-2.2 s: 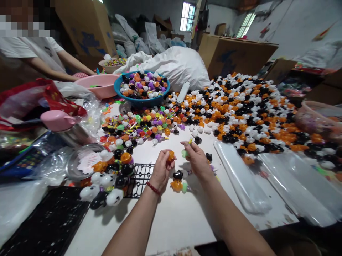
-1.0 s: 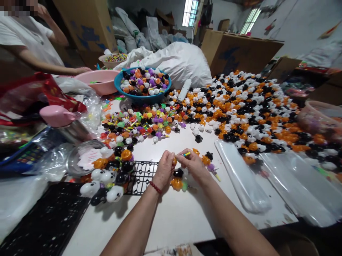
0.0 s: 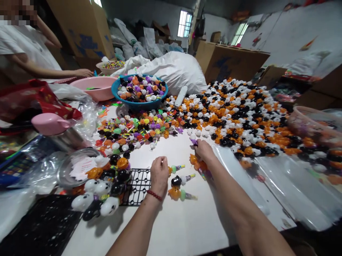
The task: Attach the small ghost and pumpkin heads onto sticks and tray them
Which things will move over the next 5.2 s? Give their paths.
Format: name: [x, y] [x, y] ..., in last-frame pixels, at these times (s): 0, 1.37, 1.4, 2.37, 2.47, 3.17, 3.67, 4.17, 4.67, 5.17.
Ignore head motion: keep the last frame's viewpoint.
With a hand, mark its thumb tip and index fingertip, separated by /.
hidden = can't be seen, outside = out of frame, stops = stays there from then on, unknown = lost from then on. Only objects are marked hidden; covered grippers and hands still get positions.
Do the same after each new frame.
stick with purple collar: [194, 143] [176, 165] [176, 165] hidden hidden hidden hidden hidden hidden hidden
black toy head: [194, 147] [170, 164] [170, 164] [186, 157] stops
orange pumpkin head: hidden hidden hidden [161, 145] [158, 161] [162, 161] [164, 161] stops
blue stick with black collar: hidden hidden hidden hidden hidden [172, 140] [175, 157] [176, 161] stops
right hand: [194, 145]/[195, 143] [175, 166]/[173, 170] [174, 167]/[173, 171] [158, 146]/[157, 145] [157, 149]/[155, 151] [170, 148]/[169, 145] [171, 160]/[174, 157] [171, 162]/[173, 163] stops

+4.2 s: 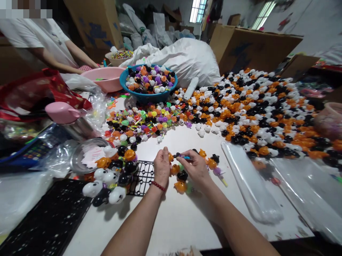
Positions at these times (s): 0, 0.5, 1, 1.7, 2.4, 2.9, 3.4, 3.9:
orange pumpkin head: [170, 157] [170, 157] [171, 158] [171, 159] [170, 158] [166, 157] [172, 156] [185, 157]
blue stick with black collar: [183, 156] [182, 158] [182, 158] [180, 160] [180, 161] [176, 161] [183, 158] [193, 161]
left hand: [166, 148]/[170, 156] [165, 148]/[169, 155] [167, 149]/[172, 156] [167, 149]/[170, 159] [168, 148]/[168, 156] [160, 149]/[165, 156] [163, 149]/[169, 152] [173, 153]/[179, 152]
right hand: [178, 157]/[180, 158] [180, 159]/[180, 159] [179, 159]/[180, 158] [174, 161]/[177, 159] [176, 163]/[177, 166] [172, 162]/[170, 165] [187, 157]/[182, 160] [177, 181]/[173, 168]

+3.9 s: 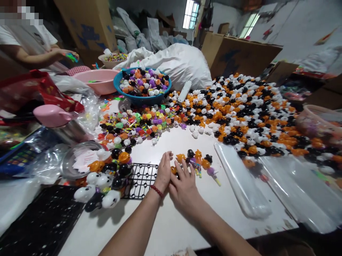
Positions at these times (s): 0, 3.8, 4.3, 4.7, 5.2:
handful of toy heads: hidden hidden [218, 127] [197, 130] [181, 143]
left hand: [168, 154]/[174, 154] [217, 137]/[216, 124] [225, 132]/[226, 126] [205, 130]/[202, 124] [188, 142]/[187, 137]

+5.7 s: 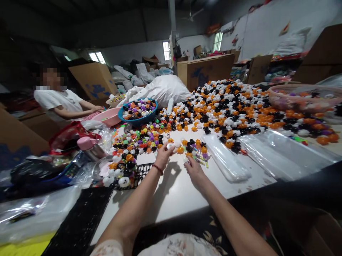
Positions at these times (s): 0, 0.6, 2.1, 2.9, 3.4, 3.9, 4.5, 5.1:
white ghost head: [170, 147] [171, 189] [190, 165] [190, 165] [190, 165] hidden hidden hidden
stick with white collar: [186, 161] [177, 189] [198, 167] [198, 167] [198, 167] hidden hidden hidden
white ghost head: hidden hidden [158, 169] [160, 174] [165, 180] hidden hidden hidden
stick with white collar: hidden hidden hidden [167, 175] [171, 180] [195, 151] hidden hidden
black toy head: hidden hidden hidden hidden hidden [165, 154] [152, 170] [161, 176]
left hand: [175, 145]/[174, 145] [169, 181]/[172, 189] [162, 165]/[159, 166] [155, 165]/[161, 172] [160, 169]/[165, 178] [168, 160]/[169, 157] [156, 164]/[158, 167] [161, 168]/[161, 174]
right hand: [186, 163]/[185, 156] [177, 192]/[176, 184] [163, 156]/[158, 154] [170, 177]/[167, 174] [171, 180]/[170, 182] [190, 158]/[189, 157] [155, 151]/[151, 150] [172, 170]/[172, 167]

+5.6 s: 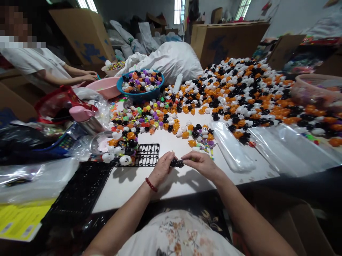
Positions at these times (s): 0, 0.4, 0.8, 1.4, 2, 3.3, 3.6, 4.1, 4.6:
black toy head: [174, 163] [174, 164] [175, 164] [188, 146] hidden hidden hidden hidden hidden
stick with black collar: [182, 164] [183, 161] [183, 162] [195, 147] hidden hidden hidden hidden hidden
orange pumpkin head: hidden hidden hidden hidden [165, 130] [173, 157] [175, 158] stops
left hand: [173, 151]/[176, 161] [174, 153]/[175, 162] [176, 154]/[176, 163] [174, 144]/[177, 149] [169, 140]/[169, 136] [172, 151]/[173, 153] [174, 152]/[174, 154] [175, 153]/[174, 158] [181, 156]/[176, 160]
right hand: [184, 162]/[182, 160] [186, 160]/[185, 159] [186, 163]/[184, 160] [197, 148]/[196, 146] [178, 144]/[174, 142] [184, 164]/[181, 159] [185, 164]/[182, 159] [183, 164]/[183, 162] [181, 164]/[181, 167]

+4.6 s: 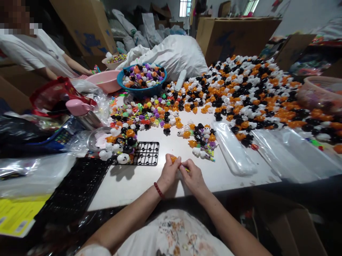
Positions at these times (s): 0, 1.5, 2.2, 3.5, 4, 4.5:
orange pumpkin head: [174, 160] [211, 150] stops
stick with orange collar: [184, 168] [218, 150] stops
stick with yellow collar: hidden [159, 127] [172, 137] hidden hidden hidden
right hand: [181, 166]/[181, 169] [159, 127]/[157, 124] [174, 138]/[171, 135] [194, 128]/[194, 127] [164, 132]/[161, 131] [165, 125]/[165, 124]

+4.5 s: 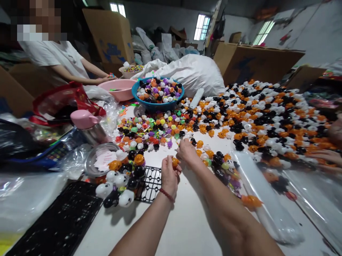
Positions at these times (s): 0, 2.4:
orange pumpkin head: [175, 163] [186, 170]
left hand: [169, 155]/[174, 159] [182, 160]/[184, 169]
right hand: [180, 147]/[179, 145] [195, 174]/[194, 175]

